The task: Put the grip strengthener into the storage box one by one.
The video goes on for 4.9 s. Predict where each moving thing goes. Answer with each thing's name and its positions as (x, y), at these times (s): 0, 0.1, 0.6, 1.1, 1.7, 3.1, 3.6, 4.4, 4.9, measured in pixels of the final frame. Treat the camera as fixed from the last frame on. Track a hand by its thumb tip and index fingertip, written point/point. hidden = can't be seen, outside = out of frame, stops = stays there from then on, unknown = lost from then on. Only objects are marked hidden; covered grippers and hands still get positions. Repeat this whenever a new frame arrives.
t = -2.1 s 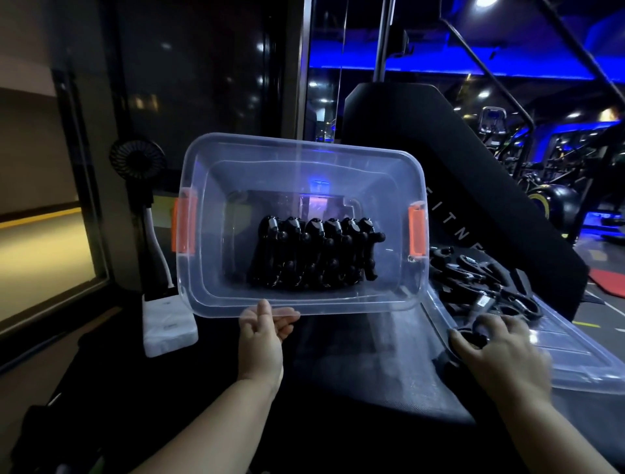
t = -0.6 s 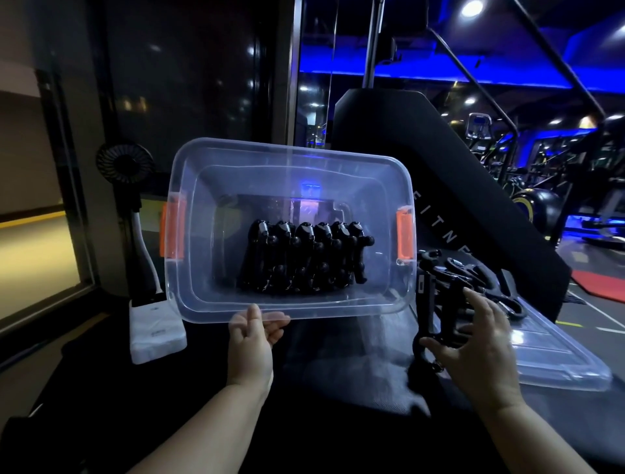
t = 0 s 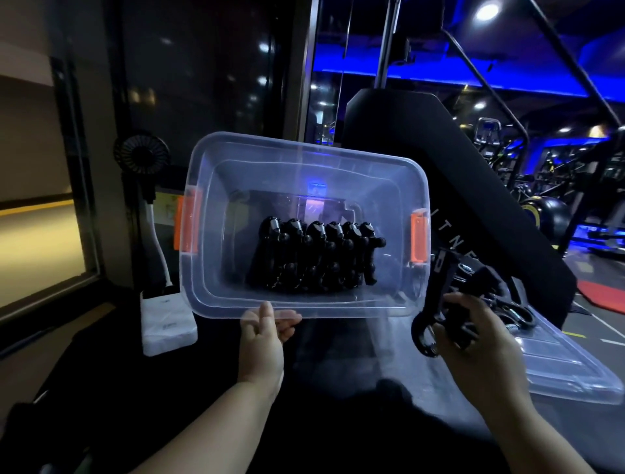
black grip strengthener: (447, 305) (436, 290) (307, 255) (252, 254) (249, 252) (256, 252) stops
right hand: (433, 332)/(440, 300) (420, 320)/(429, 285) (293, 288)/(299, 244) (244, 281)/(246, 243) (239, 277)/(234, 256) (291, 275)/(292, 258) (366, 303)/(372, 304) (446, 306)/(468, 290) (450, 308)/(474, 309)

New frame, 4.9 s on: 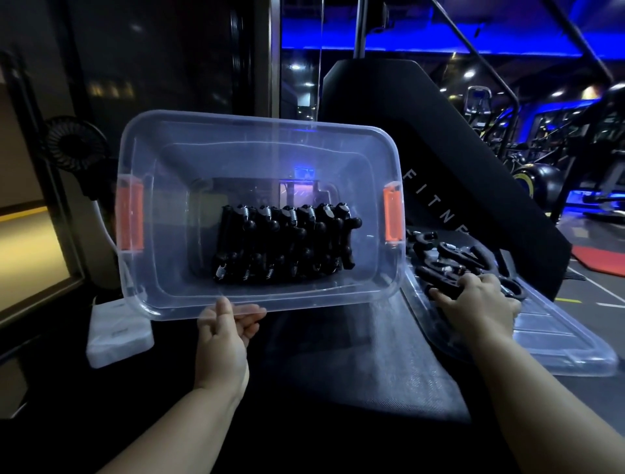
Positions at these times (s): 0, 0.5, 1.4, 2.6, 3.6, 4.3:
black grip strengthener: (453, 289) (439, 293) (436, 299) (381, 310) (321, 264) (201, 237)
right hand: (433, 288)/(459, 287) (431, 291)/(452, 309) (413, 319)/(428, 306) (368, 311)/(376, 291) (331, 266)/(318, 210) (188, 229)/(195, 193)

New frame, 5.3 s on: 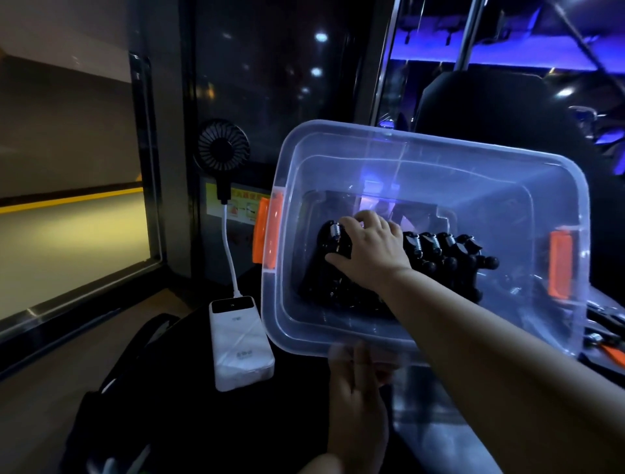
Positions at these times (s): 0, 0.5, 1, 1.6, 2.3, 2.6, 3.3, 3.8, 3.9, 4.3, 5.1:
black grip strengthener: hidden outside outside outside outside outside outside outside outside outside (451, 263)
left hand: (366, 334)/(366, 335) (356, 336)/(375, 346) (362, 338)/(378, 345) (360, 338)/(378, 345) (360, 338)/(380, 346) (360, 339)/(381, 349) (360, 338)/(381, 347) (361, 338)/(380, 346) (361, 339)/(380, 347) (360, 339)/(376, 345) (364, 340)/(382, 350)
right hand: (326, 253)/(340, 219) (435, 293)/(446, 269) (609, 359)/(621, 354) (606, 387)/outside (615, 392)/outside outside outside outside outside (622, 396)/outside (435, 297)/(456, 234)

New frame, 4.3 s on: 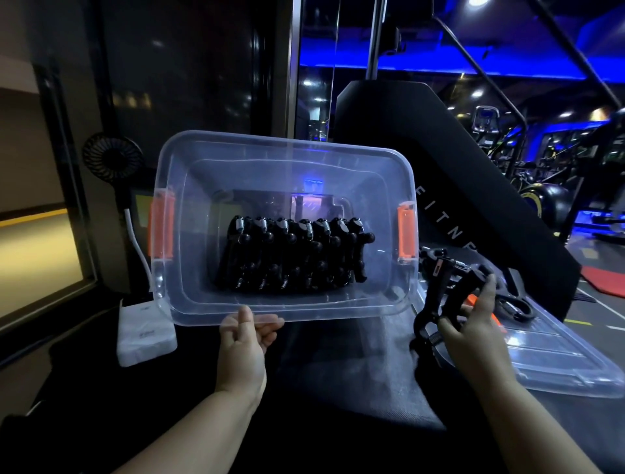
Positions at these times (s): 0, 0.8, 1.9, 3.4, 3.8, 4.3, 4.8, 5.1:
black grip strengthener: (447, 301) (311, 235) (215, 250) stops
left hand: (241, 306)/(257, 310) (243, 306)/(263, 313) (242, 312)/(252, 312) (238, 303)/(258, 309) (281, 298)/(296, 304) (311, 295)/(327, 306) stops
right hand: (440, 318)/(493, 274) (296, 263)/(308, 212) (202, 265)/(202, 233) (395, 287)/(412, 257) (397, 276)/(404, 267) (433, 307)/(448, 323) (443, 321)/(463, 341) (447, 332)/(471, 355)

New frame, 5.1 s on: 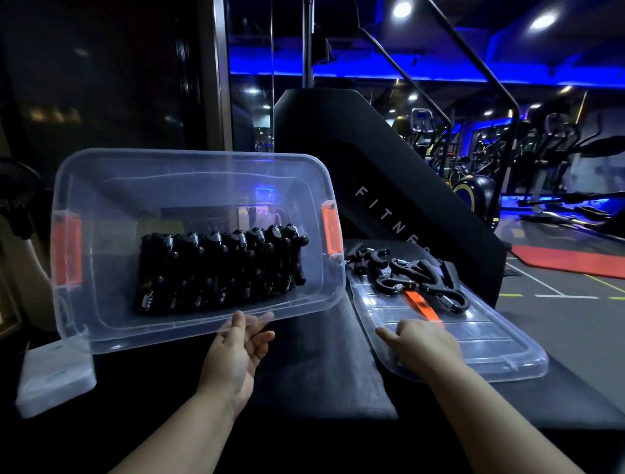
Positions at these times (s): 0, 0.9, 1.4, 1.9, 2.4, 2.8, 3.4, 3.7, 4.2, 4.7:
clear plastic storage box with orange latches: (203, 247) (205, 244) (216, 240) (221, 241) (221, 241) (223, 242) (211, 243) stops
black grip strengthener: (363, 262) (363, 262) (363, 262) (363, 262) (357, 252) (362, 256) (373, 271) (386, 297) (394, 317) (376, 312)
right hand: (378, 323)/(401, 341) (372, 285)/(387, 273) (342, 268)/(351, 247) (329, 263)/(338, 248) (331, 269)/(339, 265) (340, 272)/(345, 271) (368, 288)/(376, 288) (392, 308)/(399, 306) (401, 320)/(410, 323) (361, 317)/(388, 303)

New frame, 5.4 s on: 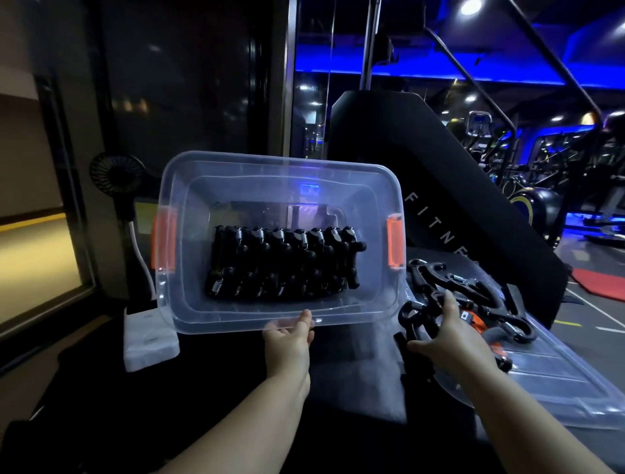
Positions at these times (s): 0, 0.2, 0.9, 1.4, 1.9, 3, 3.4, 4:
black grip strengthener: (424, 324) (427, 321) (433, 322) (427, 329) (435, 288) (217, 231) (205, 239) (202, 243)
left hand: (307, 310)/(297, 316) (307, 316)/(292, 321) (273, 316)/(270, 318) (259, 308)/(266, 310) (260, 309)/(266, 312) (250, 315)/(269, 321) (253, 315)/(266, 322) (251, 317)/(263, 325)
right hand: (409, 342)/(452, 288) (411, 344)/(463, 294) (418, 347)/(467, 297) (425, 303)/(441, 294) (428, 277)/(444, 256) (219, 224)/(216, 197) (201, 233)/(207, 200) (199, 239)/(204, 205)

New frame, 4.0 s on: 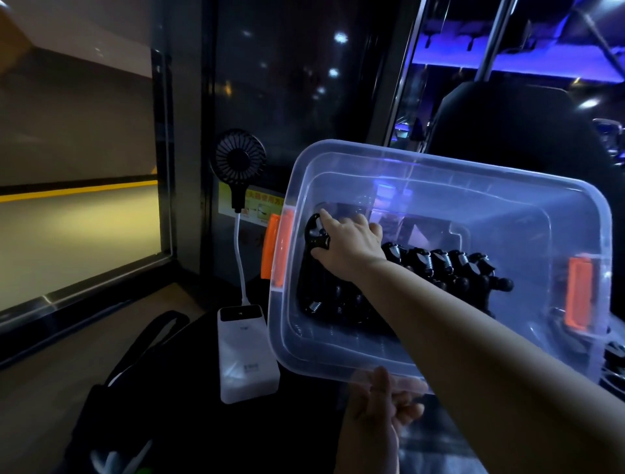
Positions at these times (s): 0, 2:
left hand: (377, 361)/(395, 378) (402, 361)/(405, 397)
right hand: (313, 244)/(322, 203) (313, 282)/(312, 225)

